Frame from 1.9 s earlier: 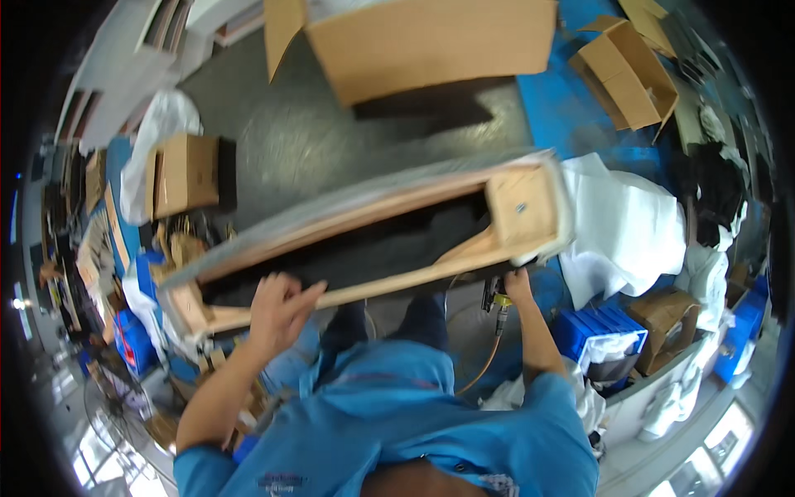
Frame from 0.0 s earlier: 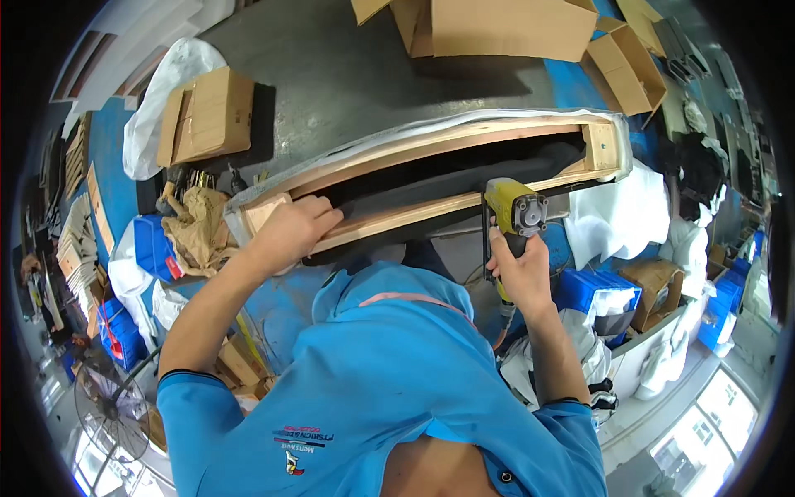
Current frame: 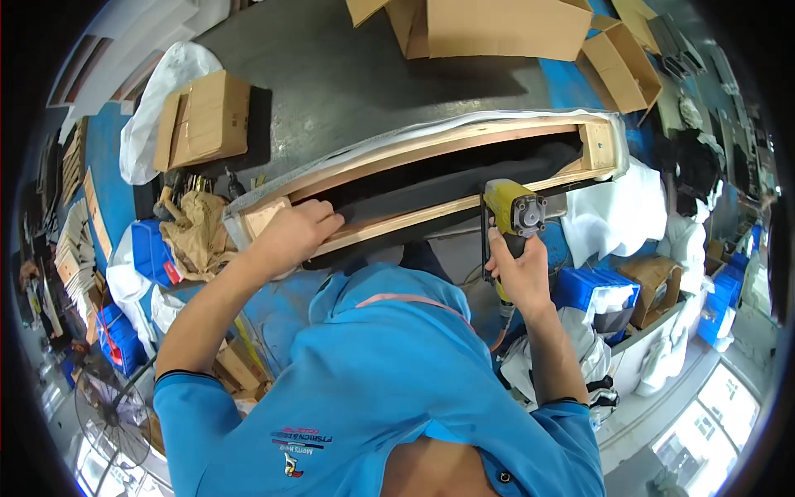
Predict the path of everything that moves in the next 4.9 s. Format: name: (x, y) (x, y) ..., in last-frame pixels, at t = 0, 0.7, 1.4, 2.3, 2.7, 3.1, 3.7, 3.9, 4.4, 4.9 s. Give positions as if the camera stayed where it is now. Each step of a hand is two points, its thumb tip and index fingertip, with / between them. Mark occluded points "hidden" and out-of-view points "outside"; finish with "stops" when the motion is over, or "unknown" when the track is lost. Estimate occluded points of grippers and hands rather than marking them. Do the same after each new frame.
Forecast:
grey upholstered wooden frame: (429, 183) (420, 199) (409, 192) (406, 191) (401, 192) (393, 194) (370, 199) (402, 184) (452, 157) (475, 152)
yellow pneumatic staple gun: (509, 230) (482, 245) (414, 259) (402, 258) (375, 260) (359, 261) (424, 264) (532, 271) (616, 206) (618, 182)
left hand: (327, 235)/(337, 222) (350, 246)/(355, 241) (343, 234)/(340, 229) (323, 253)/(330, 245) (322, 261)/(327, 250) (313, 268)/(327, 256) (272, 219)/(279, 219) (282, 204)/(287, 201) (552, 175)/(532, 150) (552, 132)/(543, 147)
right hand: (491, 232)/(495, 232) (466, 244)/(474, 246) (395, 270)/(405, 263) (382, 274)/(394, 260) (358, 285)/(372, 267) (342, 287)/(356, 274) (406, 282)/(416, 272) (512, 270)/(517, 264) (605, 206)/(602, 198) (611, 183)/(605, 178)

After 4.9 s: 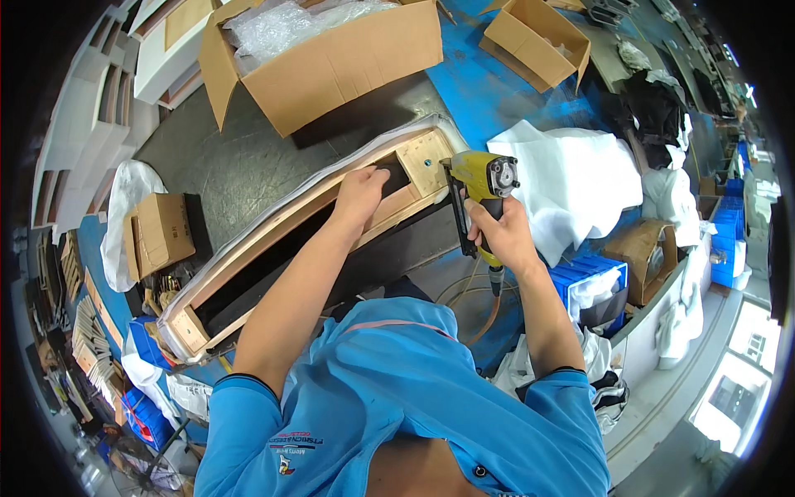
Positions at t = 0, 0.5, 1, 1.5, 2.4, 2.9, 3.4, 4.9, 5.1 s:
grey upholstered wooden frame: (311, 231) (308, 233) (308, 242) (309, 252) (305, 264) (305, 254) (324, 257) (295, 255) (304, 242)
yellow pneumatic staple gun: (481, 196) (481, 194) (491, 199) (499, 194) (439, 220) (530, 228) (480, 264) (441, 287) (455, 251)
left hand: (391, 172)/(390, 191) (401, 173)/(399, 178) (405, 239)/(418, 204) (406, 246)/(420, 223) (377, 265)/(383, 252) (333, 288)/(322, 264) (288, 317)/(285, 278) (303, 296)/(293, 262) (295, 300)/(279, 258)
right hand: (467, 203)/(466, 197) (466, 203)/(466, 197) (473, 206)/(468, 201) (473, 206)/(474, 201) (420, 235)/(434, 227) (515, 239)/(518, 243) (468, 243)/(471, 237) (427, 301)/(434, 300) (454, 262)/(458, 254)

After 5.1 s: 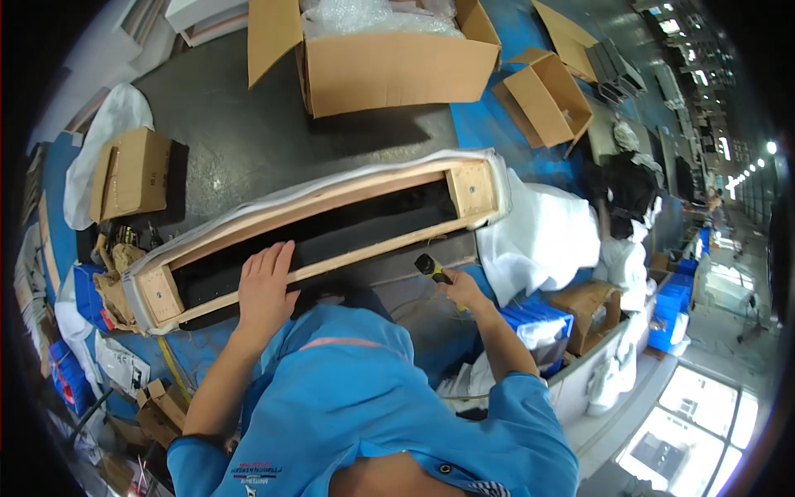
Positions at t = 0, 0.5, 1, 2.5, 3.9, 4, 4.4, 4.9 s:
grey upholstered wooden frame: (320, 234) (339, 219) (300, 238) (307, 264) (299, 251) (296, 243) (298, 231) (293, 224)
yellow pneumatic staple gun: (437, 276) (421, 271) stops
left hand: (291, 291)/(292, 243) (274, 296)/(278, 247) (254, 268)/(243, 258) (234, 297)/(233, 292) (249, 261)/(238, 250) (258, 247)/(248, 237) (247, 230)/(240, 228) (257, 224)/(243, 221)
right hand: (437, 287)/(441, 279) (407, 260)/(408, 255) (361, 230)/(365, 213) (312, 286)/(324, 249) (352, 214)/(356, 208) (347, 206)/(352, 201) (356, 198)/(356, 188) (359, 188)/(368, 184)

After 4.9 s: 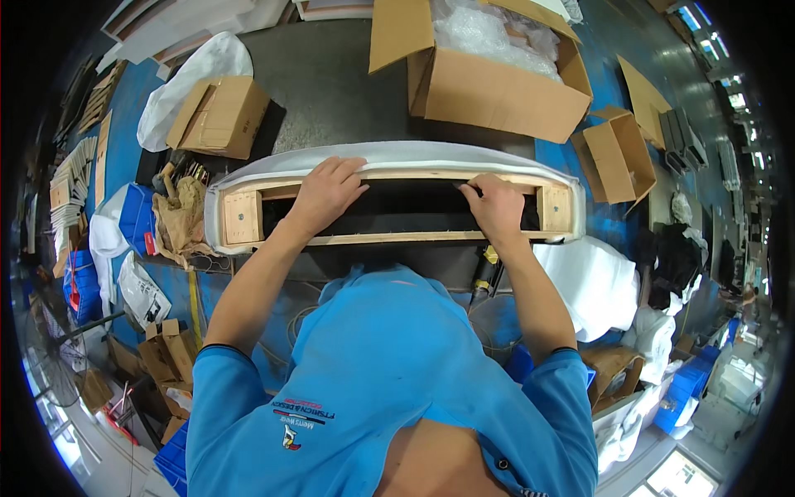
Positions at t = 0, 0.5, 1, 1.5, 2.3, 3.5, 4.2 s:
grey upholstered wooden frame: (397, 201) (398, 200) (405, 199) (425, 212) (387, 204) (369, 198) (383, 199)
yellow pneumatic staple gun: (488, 271) (488, 271) (488, 271) (481, 290) (455, 231) (415, 198) (410, 196)
left hand: (363, 191)/(353, 184) (359, 184)/(373, 176) (354, 184)/(386, 177) (324, 190)/(356, 188) (374, 184)/(406, 176) (312, 219)/(314, 199) (328, 227)/(304, 212)
right hand: (463, 187)/(471, 187) (461, 182)/(473, 186) (462, 202)/(475, 209) (462, 267)/(479, 274) (446, 238)/(450, 237) (399, 189)/(413, 197) (397, 191)/(409, 198)

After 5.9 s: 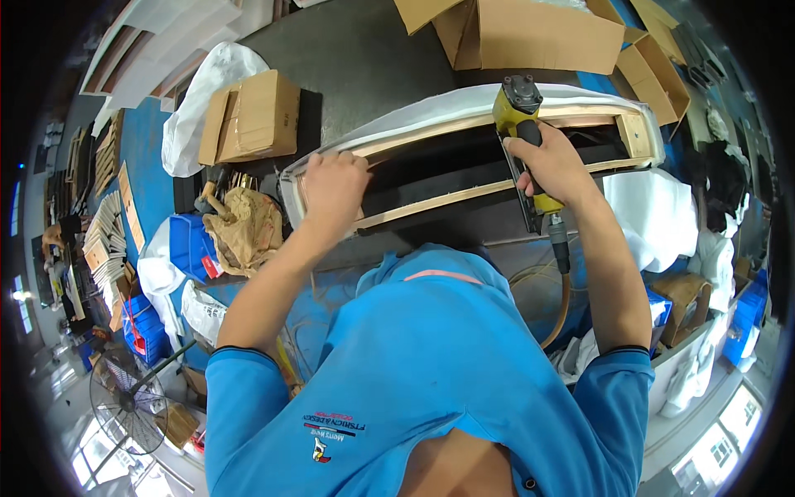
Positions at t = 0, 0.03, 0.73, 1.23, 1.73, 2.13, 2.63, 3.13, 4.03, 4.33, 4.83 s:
grey upholstered wooden frame: (466, 159) (465, 160) (467, 160) (458, 158) (456, 154) (464, 156) (465, 159) (473, 162) (460, 169) (465, 162) (531, 155)
yellow pneumatic staple gun: (522, 143) (521, 145) (523, 144) (445, 161) (359, 182) (327, 186) (476, 186) (504, 155) (440, 187) (530, 230) (663, 219)
left hand: (367, 175)/(357, 173) (365, 174)/(356, 172) (359, 178)/(354, 167) (358, 167)/(351, 157) (366, 164)/(362, 152) (339, 159)/(344, 146) (331, 149)/(335, 146) (416, 151)/(412, 127) (320, 161)/(319, 151) (372, 201)/(359, 187) (510, 149)/(521, 135)
right hand: (506, 144)/(513, 147) (506, 144)/(513, 147) (506, 142)/(514, 146) (452, 168)/(458, 158) (391, 184)/(405, 174) (364, 190)/(379, 177) (481, 177)/(492, 166) (506, 152)/(512, 152) (455, 189)/(465, 179) (529, 232)/(530, 220) (615, 229)/(614, 220)

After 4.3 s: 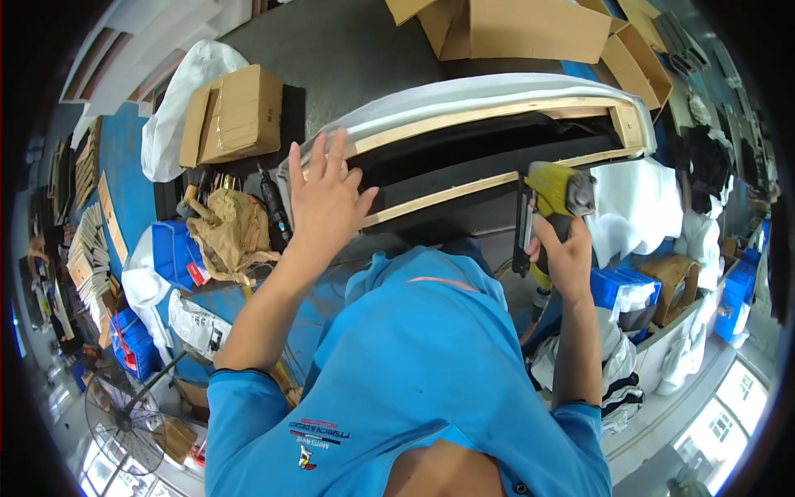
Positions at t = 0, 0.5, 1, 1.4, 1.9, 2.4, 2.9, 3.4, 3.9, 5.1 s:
grey upholstered wooden frame: (466, 149) (533, 141) (527, 135) (536, 134) (521, 148) (530, 146) (527, 135) (512, 136) (508, 136) (541, 134)
yellow pneumatic staple gun: (551, 214) (664, 202) (673, 190) (603, 186) (567, 197) (590, 184) (590, 184) (590, 184) (590, 184) (587, 197)
left hand: (371, 192)/(357, 177) (512, 135)/(523, 122) (611, 155)/(580, 125) (554, 141)/(548, 134) (519, 145)/(517, 139) (526, 136)/(532, 130) (544, 123)/(548, 114) (568, 120)/(570, 110) (578, 111)/(581, 97) (574, 113)/(573, 98)
right hand: (535, 217)/(535, 206) (613, 213)/(611, 204) (623, 204)/(620, 200) (570, 195)/(571, 181) (540, 195)/(545, 176) (557, 215)/(554, 214) (563, 122)/(564, 117) (589, 121)/(590, 117) (593, 115)/(593, 109) (579, 189)/(576, 197)

